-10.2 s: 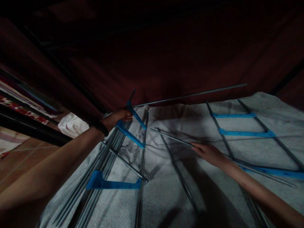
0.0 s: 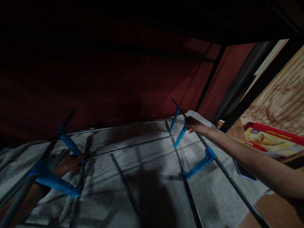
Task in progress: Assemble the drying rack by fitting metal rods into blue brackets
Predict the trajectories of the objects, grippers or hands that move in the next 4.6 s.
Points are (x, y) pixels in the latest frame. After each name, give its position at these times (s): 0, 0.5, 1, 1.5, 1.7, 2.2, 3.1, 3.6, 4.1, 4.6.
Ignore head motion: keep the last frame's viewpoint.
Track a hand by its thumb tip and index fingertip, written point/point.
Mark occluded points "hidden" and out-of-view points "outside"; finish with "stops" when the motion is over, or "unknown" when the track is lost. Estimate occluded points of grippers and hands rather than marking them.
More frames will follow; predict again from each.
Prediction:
long metal rod: (119, 126) (119, 126) (115, 127) (111, 127) (109, 125) (108, 126) (106, 126) (105, 126) (101, 127) (101, 127)
right hand: (185, 126)/(184, 122) (183, 126)/(182, 124) (182, 126)/(182, 124) (181, 125)/(178, 121) (180, 124)/(177, 117) (177, 120)/(173, 115) (178, 119)/(169, 112) (179, 121)/(169, 111) (179, 121)/(168, 112) (174, 119)/(168, 113)

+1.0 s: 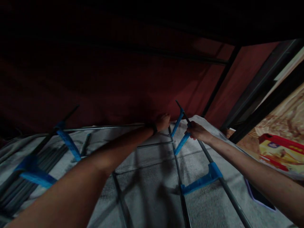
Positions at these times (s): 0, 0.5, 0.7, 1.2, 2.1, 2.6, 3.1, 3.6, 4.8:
long metal rod: (113, 126) (110, 126) (108, 124) (107, 124) (105, 124) (103, 125) (99, 125) (99, 125) (95, 126)
right hand: (184, 132)/(184, 129) (183, 131)/(180, 126) (181, 129)/(179, 121) (179, 124)/(175, 118) (180, 123)/(171, 114) (181, 125)/(172, 114) (181, 125)/(171, 115) (176, 123)/(170, 116) (171, 121)/(170, 120)

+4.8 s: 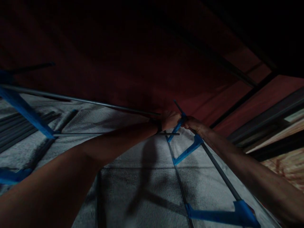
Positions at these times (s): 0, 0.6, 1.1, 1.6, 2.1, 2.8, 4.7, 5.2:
long metal rod: (101, 134) (101, 134) (119, 137) (121, 138) (118, 138) stops
long metal rod: (97, 103) (99, 104) (117, 107) stops
left hand: (182, 122)/(179, 122) (182, 121)/(182, 120) (172, 141)/(173, 138) (166, 143)/(168, 142) (164, 141)/(166, 142) (167, 141)/(169, 138) (168, 141)/(169, 139) (167, 141)/(167, 142)

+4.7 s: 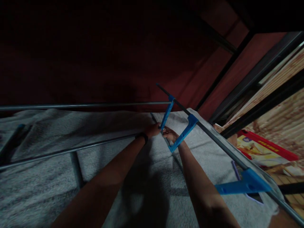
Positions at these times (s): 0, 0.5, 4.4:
long metal rod: (93, 145) (92, 146) (82, 147)
left hand: (160, 131)/(161, 128) (159, 131)/(159, 132) (142, 138)/(144, 138)

